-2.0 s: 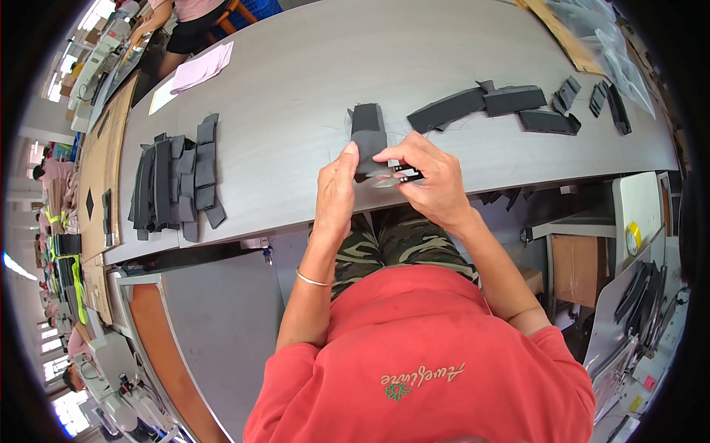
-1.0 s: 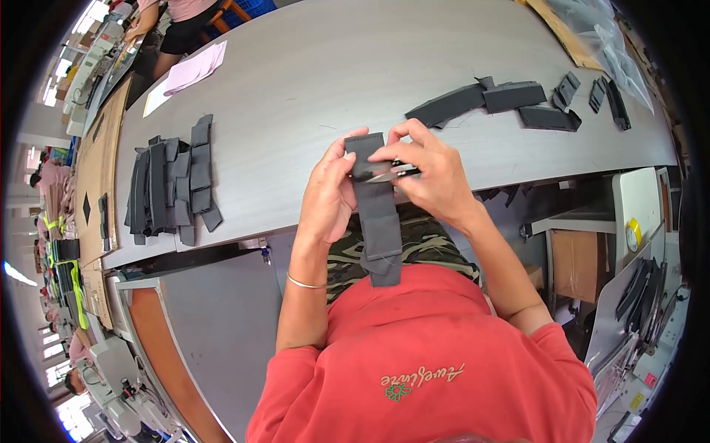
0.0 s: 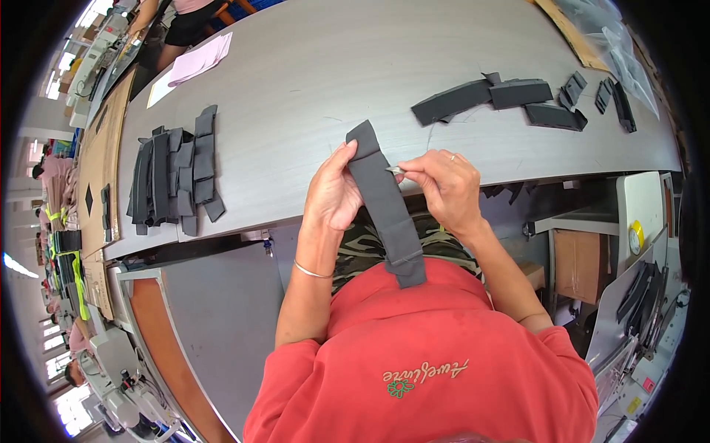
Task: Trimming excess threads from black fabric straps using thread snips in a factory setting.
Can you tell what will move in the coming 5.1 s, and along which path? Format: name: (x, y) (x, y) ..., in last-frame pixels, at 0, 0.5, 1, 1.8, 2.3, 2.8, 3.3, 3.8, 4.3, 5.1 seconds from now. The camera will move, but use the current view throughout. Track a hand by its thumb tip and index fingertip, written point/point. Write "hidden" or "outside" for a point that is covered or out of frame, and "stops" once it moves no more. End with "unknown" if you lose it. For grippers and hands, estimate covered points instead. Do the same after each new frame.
black fabric strap: (386, 205) (390, 211) (388, 214) (399, 223) (378, 186) (384, 150) (361, 144) (324, 135) (361, 163) (344, 178)
thread snips with neon yellow cord: (404, 171) (388, 184) (385, 189) (397, 169) (426, 172) (431, 163) (422, 176) (410, 199) (410, 159) (407, 145)
left hand: (351, 141)/(364, 141) (360, 143)/(372, 139) (368, 145)/(380, 138) (384, 199)/(399, 186) (379, 210)/(371, 169) (364, 156)/(373, 124) (361, 180)/(370, 167) (357, 156)/(347, 123) (385, 184)/(383, 166) (343, 182)/(345, 180)
right hand: (409, 175)/(406, 165) (391, 187)/(385, 174) (388, 188)/(391, 181) (383, 179)/(381, 156) (397, 189)/(403, 181) (411, 183)/(407, 179) (405, 184)/(394, 189) (396, 211)/(380, 205) (394, 165)/(379, 151) (394, 159)/(389, 138)

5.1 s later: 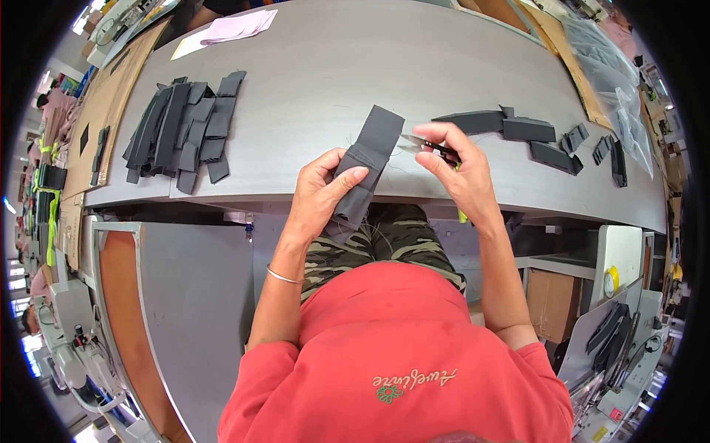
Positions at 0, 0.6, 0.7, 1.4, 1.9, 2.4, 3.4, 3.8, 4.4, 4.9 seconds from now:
black fabric strap: (365, 164) (376, 166) (376, 166) (401, 157) (392, 145) (372, 140) (380, 142) (384, 149) (389, 153) (390, 156)
thread snips with neon yellow cord: (430, 147) (405, 174) (404, 175) (457, 157) (431, 178) (437, 174) (405, 170) (417, 145) (423, 124) (430, 127)
left hand: (365, 167)/(364, 168) (370, 171)/(373, 172) (370, 171)/(373, 173) (388, 178)/(385, 165) (382, 166)/(369, 141) (374, 156)/(366, 135) (388, 170)/(379, 140) (390, 170)/(381, 140) (389, 176)/(385, 145) (391, 180)/(386, 148)
right hand: (417, 157)/(415, 138) (406, 179)/(401, 167) (405, 178)/(401, 168) (425, 156)/(428, 135) (411, 182)/(401, 169) (416, 180)/(415, 155) (402, 174)/(403, 164) (408, 152)/(410, 141) (418, 126)/(420, 117) (421, 127)/(423, 121)

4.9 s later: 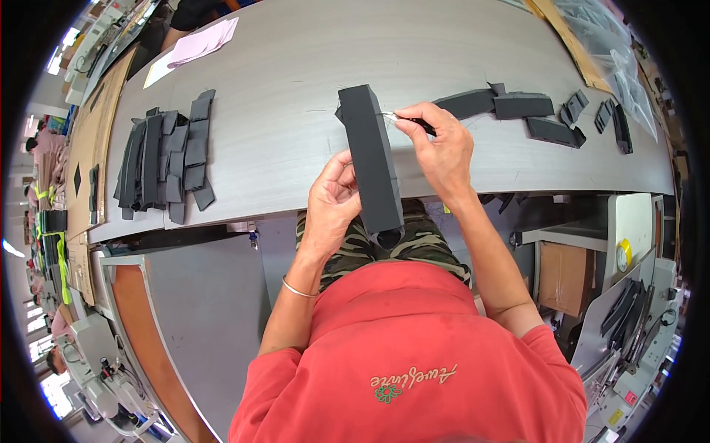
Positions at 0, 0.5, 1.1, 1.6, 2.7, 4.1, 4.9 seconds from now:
black fabric strap: (371, 159) (378, 162) (340, 139) (331, 141) (329, 143) (336, 152) (361, 185)
thread snips with neon yellow cord: (410, 121) (391, 127) (407, 178) (397, 175) (399, 158) (403, 151) (394, 132)
left hand: (374, 185)/(366, 150) (382, 191)/(374, 155) (362, 167)/(339, 138) (337, 135)/(335, 130) (357, 165)/(331, 138) (326, 152)/(309, 134) (357, 174)/(351, 146)
right hand: (401, 122)/(403, 115) (387, 130)/(388, 123) (383, 173)/(389, 175) (395, 179)/(396, 172) (391, 157)/(391, 151) (403, 152)/(393, 142) (381, 139)/(379, 110)

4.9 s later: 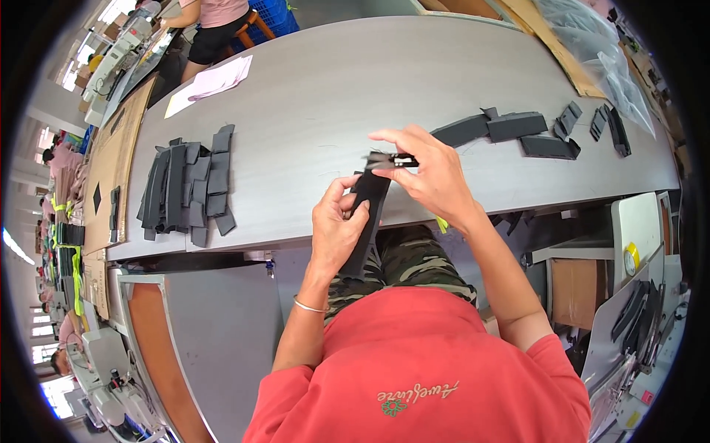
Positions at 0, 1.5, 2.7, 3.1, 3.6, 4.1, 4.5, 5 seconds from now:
thread snips with neon yellow cord: (395, 161) (418, 152) (400, 185) (406, 196) (406, 207) (392, 203) (388, 201) (385, 205)
left hand: (365, 201)/(359, 176) (362, 205)/(375, 182) (357, 187)/(369, 188) (352, 190)/(365, 193) stops
right hand: (384, 168)/(381, 142) (404, 155)/(399, 148) (383, 193)/(380, 192) (399, 202)/(392, 187) (396, 216)/(389, 210) (392, 208)/(386, 201) stops

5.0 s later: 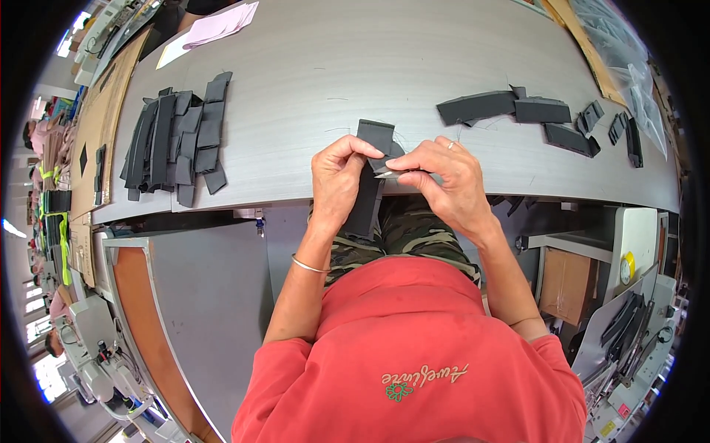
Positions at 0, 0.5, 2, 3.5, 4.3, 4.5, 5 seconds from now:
black fabric strap: (368, 178) (376, 172) (403, 158) (395, 90) (442, 93) (410, 104) (400, 107)
thread snips with neon yellow cord: (401, 173) (424, 146) (428, 150) (467, 96) (480, 70) (453, 97) (462, 94)
left hand: (363, 150)/(376, 156) (384, 162)/(373, 145) (401, 170)/(400, 122) (407, 103)/(401, 76) (422, 90)/(424, 74) (404, 73)/(408, 75) (397, 73)/(399, 76)
right hand: (403, 174)/(399, 167) (410, 151)/(401, 129) (420, 154)/(422, 145) (448, 101)/(452, 88) (457, 62)/(452, 70) (443, 93)/(437, 75) (453, 109)/(446, 75)

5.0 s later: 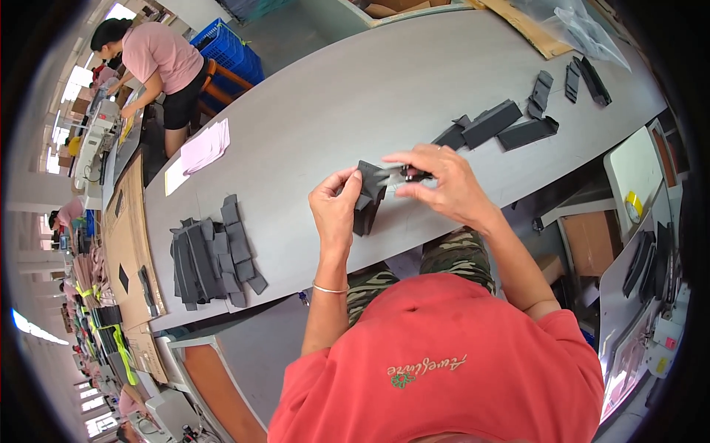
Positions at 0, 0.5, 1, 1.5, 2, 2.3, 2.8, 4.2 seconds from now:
black fabric strap: (369, 196) (381, 201) (383, 205) (379, 203) (387, 205) (388, 206) (387, 205) (395, 192)
left hand: (356, 171)/(360, 169) (361, 177)/(366, 177) (363, 179)/(368, 181) (348, 177)/(355, 178) (355, 179)/(363, 180) (356, 180)/(364, 181) (355, 181)/(363, 182) (391, 199)/(390, 178)
right hand: (405, 188)/(389, 165) (400, 170)/(390, 157) (406, 170)/(393, 165) (413, 170)/(405, 158) (409, 171)/(401, 161) (413, 169)/(400, 160) (414, 172)/(400, 162) (405, 167)/(398, 159)

